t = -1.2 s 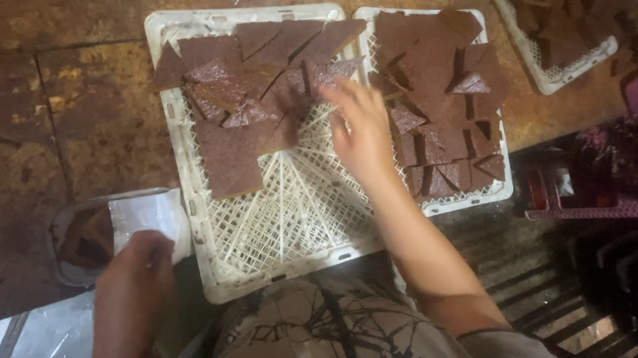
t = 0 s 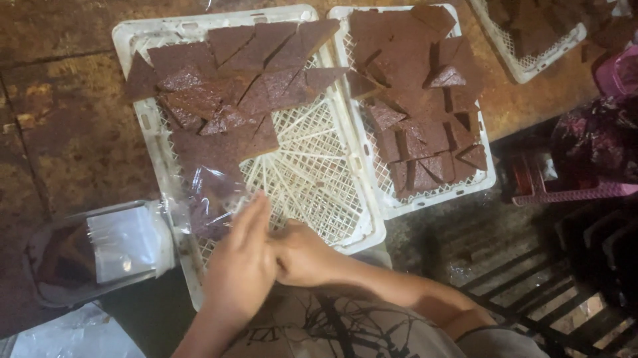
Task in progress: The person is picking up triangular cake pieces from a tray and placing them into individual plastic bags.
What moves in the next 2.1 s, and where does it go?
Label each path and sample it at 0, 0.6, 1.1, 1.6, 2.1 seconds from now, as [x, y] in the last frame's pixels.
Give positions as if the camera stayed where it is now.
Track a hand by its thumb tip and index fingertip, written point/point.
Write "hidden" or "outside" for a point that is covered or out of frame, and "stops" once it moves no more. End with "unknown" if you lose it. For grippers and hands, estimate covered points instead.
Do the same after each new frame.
triangular brown cake piece: [323, 79] [319, 81] [259, 140] [255, 212] hidden
clear plastic bag: hidden [125, 241] [125, 223] [253, 205] hidden
left hand: [264, 243]/[268, 202] [148, 259]/[138, 260] [171, 264]/[174, 213] [252, 258]/[268, 228] [132, 257]/[133, 250]
right hand: [265, 250]/[269, 261] [330, 72]/[340, 39] [302, 152]/[284, 144] [277, 229]/[270, 238] [273, 94]/[276, 60]

